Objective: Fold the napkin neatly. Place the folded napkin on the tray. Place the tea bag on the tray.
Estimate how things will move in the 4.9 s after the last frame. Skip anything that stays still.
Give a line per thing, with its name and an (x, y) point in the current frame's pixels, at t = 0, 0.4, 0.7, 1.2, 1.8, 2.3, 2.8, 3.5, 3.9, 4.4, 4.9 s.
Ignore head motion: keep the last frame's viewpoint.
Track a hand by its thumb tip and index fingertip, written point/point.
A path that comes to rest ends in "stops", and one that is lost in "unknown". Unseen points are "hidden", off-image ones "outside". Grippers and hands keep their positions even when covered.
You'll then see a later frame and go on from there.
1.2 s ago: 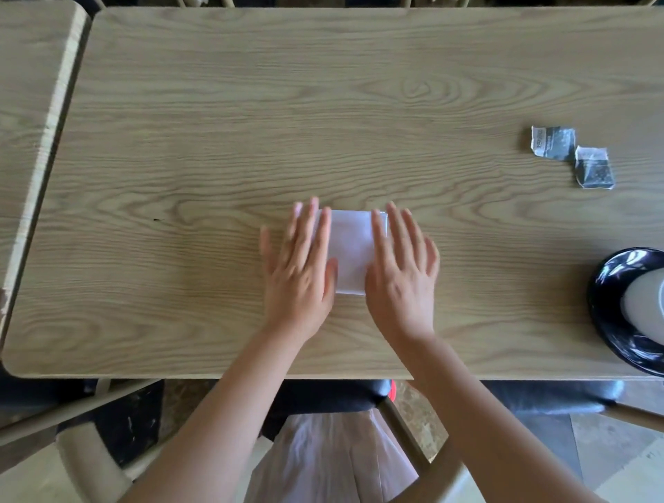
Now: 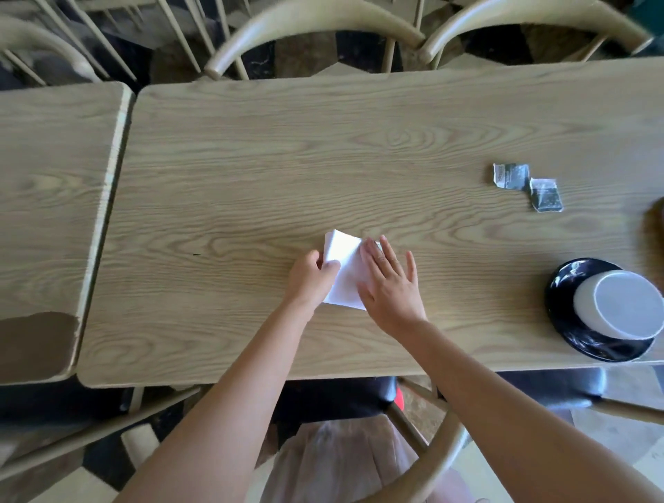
white folded napkin: (350, 271) (394, 226) (625, 263) hidden hidden outside outside outside outside outside outside
left hand: (334, 263)/(328, 272) (373, 220)/(372, 210) (526, 234)/(576, 237) unknown
right hand: (363, 280)/(364, 243) (417, 230)/(418, 232) outside/(657, 245) unknown

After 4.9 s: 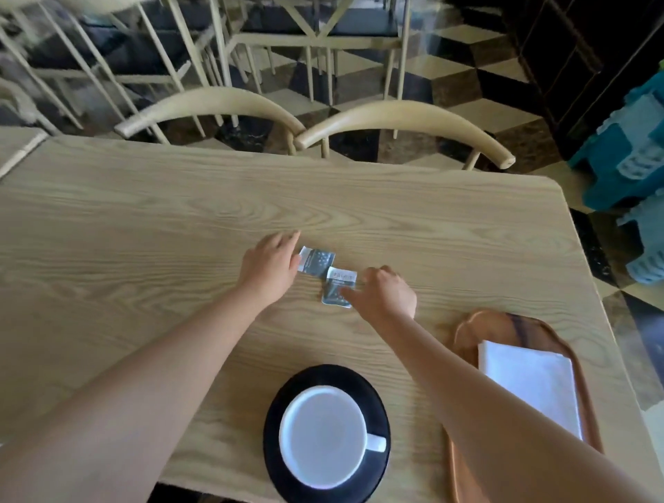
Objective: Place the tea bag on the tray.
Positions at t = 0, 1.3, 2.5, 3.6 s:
gray-green tea bag packet: (315, 261) (315, 291) (586, 421) (502, 491)
gray-green tea bag packet: (338, 287) (335, 284) (617, 445) outside
left hand: (294, 253)/(294, 229) (330, 285)/(330, 263) (569, 437)/(587, 424) outside
right hand: (343, 286)/(363, 278) (330, 277)/(322, 273) (625, 447)/(650, 427) outside

